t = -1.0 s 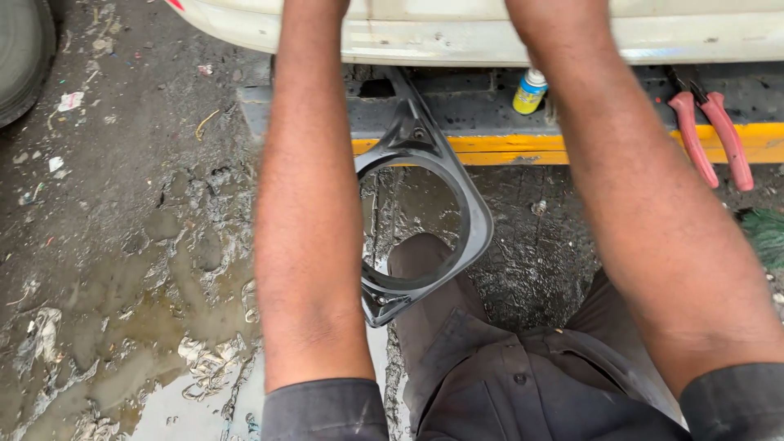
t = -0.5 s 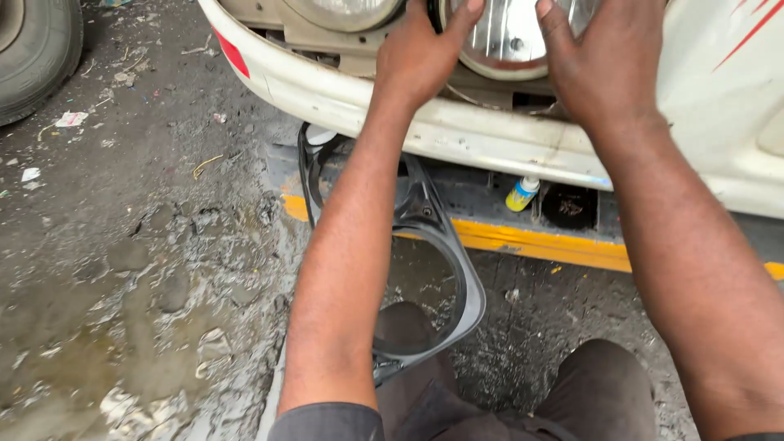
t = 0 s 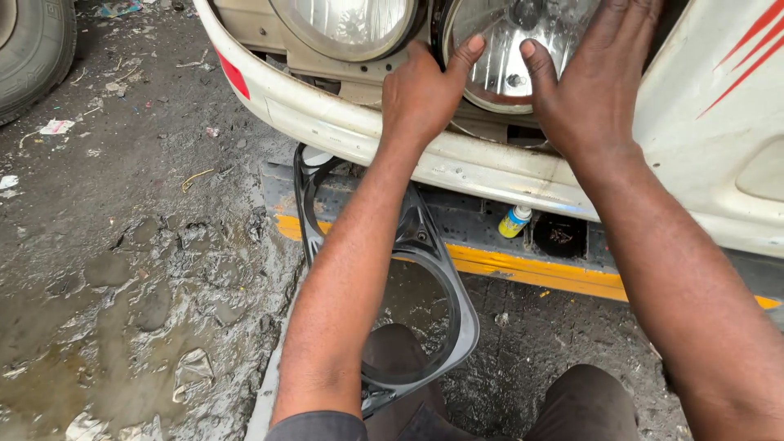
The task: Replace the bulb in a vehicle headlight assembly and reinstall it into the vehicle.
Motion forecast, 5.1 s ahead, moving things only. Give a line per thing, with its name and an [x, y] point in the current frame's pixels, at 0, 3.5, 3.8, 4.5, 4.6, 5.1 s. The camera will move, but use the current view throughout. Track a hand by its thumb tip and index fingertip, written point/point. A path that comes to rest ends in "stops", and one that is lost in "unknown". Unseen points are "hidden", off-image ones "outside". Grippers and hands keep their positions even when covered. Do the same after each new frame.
screwdriver with green handle and yellow shaft: hidden hidden hidden [249, 243] [258, 229] [230, 218]
round clear headlight with chrome rim: [517, 39] hidden [462, 91] [394, 87] [390, 99] [384, 118]
right hand: [529, 56]/outside [518, 20]/outside [462, 51]/outside [388, 123]/outside [396, 129]/outside [405, 133]/[415, 22]

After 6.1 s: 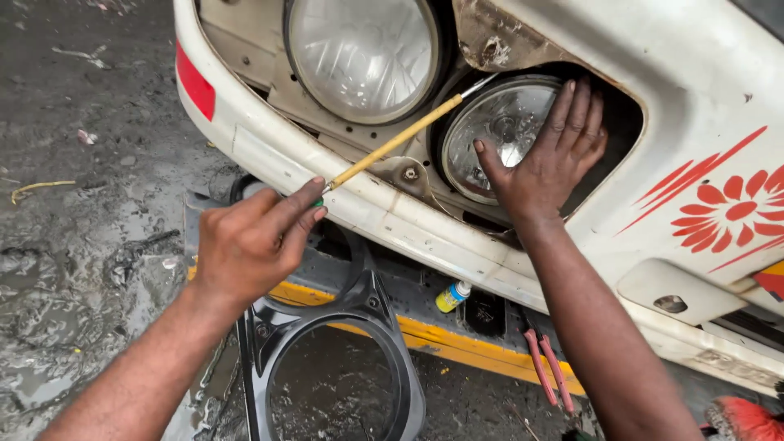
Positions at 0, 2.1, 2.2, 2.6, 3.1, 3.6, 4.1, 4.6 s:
screwdriver with green handle and yellow shaft: [365, 163] [383, 98] [375, 95] [343, 63] [342, 54] [329, 57] [320, 61] [336, 54]
round clear headlight with chrome rim: [502, 138] [580, 129] stops
left hand: [321, 209]/[319, 179] [402, 136]/[389, 146] [399, 133]/[391, 147] [380, 117]/[378, 136] [383, 114]/[380, 133] [382, 128]/[380, 140] [371, 130]/[373, 143] [380, 123]/[380, 134]

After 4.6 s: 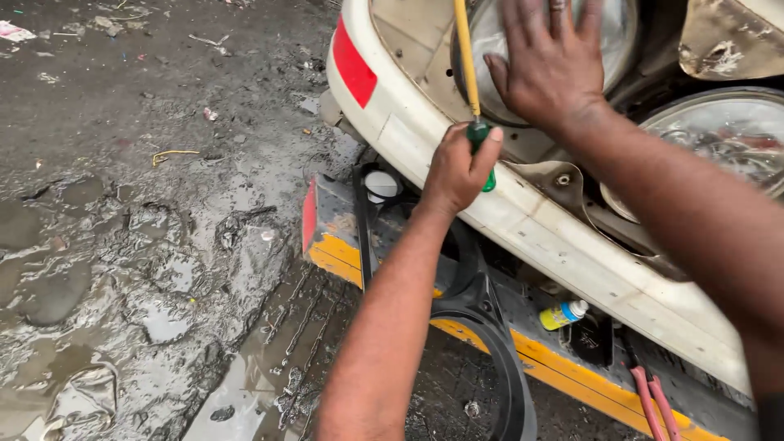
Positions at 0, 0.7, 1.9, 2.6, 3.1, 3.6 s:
screwdriver with green handle and yellow shaft: [469, 71] [463, 74] [452, 60] [476, 67] [480, 113] [517, 18]
left hand: [497, 135]/[489, 146] [492, 133]/[489, 151] [484, 121]/[479, 143] [504, 126]/[495, 145] [501, 149]/[488, 169] [534, 126]/[514, 149]
right hand: [503, 60]/[521, 0] [500, 94]/[547, 30] [517, 154]/[505, 136] outside outside outside

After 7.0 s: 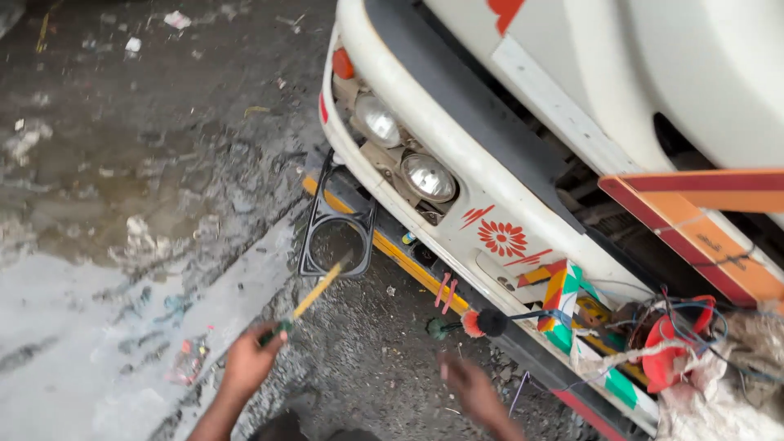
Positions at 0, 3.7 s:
screwdriver with green handle and yellow shaft: [304, 305] [318, 173]
left hand: [285, 335]/[277, 323] [304, 188]/[316, 189]
right hand: [444, 372]/[442, 357] [375, 137]/[367, 88]

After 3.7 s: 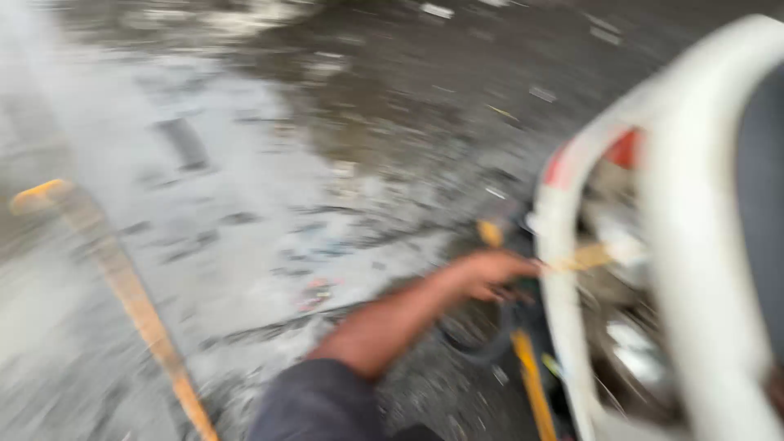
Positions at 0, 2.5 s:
left hand: [538, 268]/[546, 272] [529, 248]/[534, 267]
right hand: [676, 292]/[734, 239] [743, 345]/outside

